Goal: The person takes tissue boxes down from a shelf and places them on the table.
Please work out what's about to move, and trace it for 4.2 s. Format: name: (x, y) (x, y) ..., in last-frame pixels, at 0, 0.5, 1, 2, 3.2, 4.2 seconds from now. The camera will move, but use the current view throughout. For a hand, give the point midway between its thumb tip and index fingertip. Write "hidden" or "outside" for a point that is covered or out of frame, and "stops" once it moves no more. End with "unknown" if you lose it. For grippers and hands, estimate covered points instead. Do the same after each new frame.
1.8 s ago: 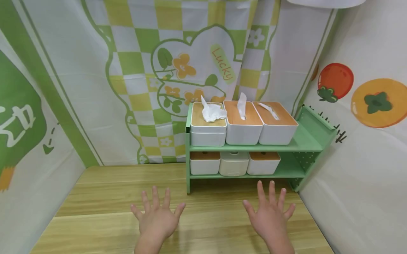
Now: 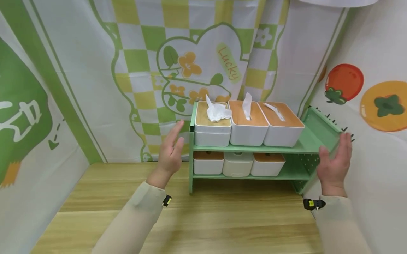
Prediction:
green two-tier shelf: (259, 150) (260, 150) (260, 150) (258, 149) (250, 149) (233, 147)
white tissue box with wooden lid and flattened tissue: (282, 123) (282, 123) (282, 123) (280, 122) (273, 122) (256, 121)
left hand: (178, 129) (188, 125) (190, 125) (188, 126) (179, 117) (163, 116)
right hand: (324, 138) (334, 132) (334, 127) (332, 126) unknown

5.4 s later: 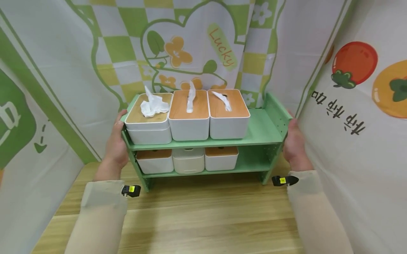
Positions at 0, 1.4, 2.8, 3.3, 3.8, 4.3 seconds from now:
green two-tier shelf: (203, 145) (196, 146) (192, 145) stops
white tissue box with wooden lid and flattened tissue: (228, 113) (221, 114) (216, 114) stops
left hand: (121, 114) (112, 115) (109, 115) (106, 113) stops
right hand: (284, 113) (277, 114) (271, 113) (272, 114) (271, 115) (263, 115)

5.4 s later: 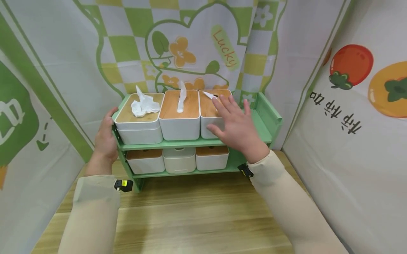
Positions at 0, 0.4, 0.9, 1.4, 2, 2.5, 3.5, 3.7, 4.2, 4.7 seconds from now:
white tissue box with wooden lid and flattened tissue: (218, 114) (219, 113) (220, 115) (223, 115) (230, 116) (236, 116) (243, 122) stops
right hand: (204, 113) (203, 120) (199, 121) (203, 121) (210, 121) (216, 121) (222, 127) (223, 128) (226, 129) (227, 128)

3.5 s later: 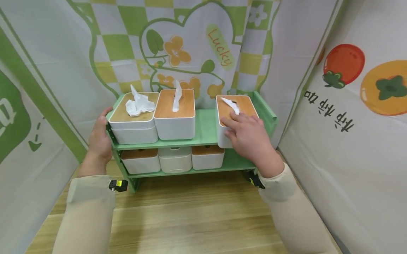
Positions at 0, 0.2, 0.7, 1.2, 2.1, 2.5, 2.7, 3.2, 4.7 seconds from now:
white tissue box with wooden lid and flattened tissue: (238, 121) (238, 122) (238, 123) (238, 124) (240, 125) (240, 125) (240, 125) (240, 125) (241, 129)
right hand: (217, 126) (218, 127) (221, 128) (222, 127) (261, 130) (260, 135) (257, 138) (250, 131) (250, 129)

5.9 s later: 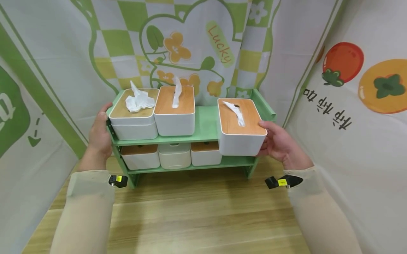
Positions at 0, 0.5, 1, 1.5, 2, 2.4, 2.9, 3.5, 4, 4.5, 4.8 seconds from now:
white tissue box with wooden lid and flattened tissue: (241, 127) (242, 130) (246, 137) (252, 144) (253, 151) (254, 155) (251, 162) (252, 170) (250, 182) (242, 193) (241, 196)
right hand: (247, 126) (250, 128) (255, 135) (261, 142) (263, 150) (264, 152) (262, 157) (261, 169) (256, 184) (250, 193) (248, 195)

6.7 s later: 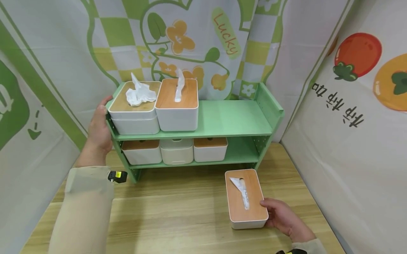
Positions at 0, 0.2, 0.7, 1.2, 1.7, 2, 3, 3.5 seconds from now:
white tissue box with wooden lid and flattened tissue: (246, 199) (246, 199) (247, 199) (246, 199) (246, 199) (246, 199) (260, 199) (273, 198)
right hand: (252, 199) (252, 200) (253, 199) (245, 191) (225, 205) (225, 206) (242, 207) (256, 206)

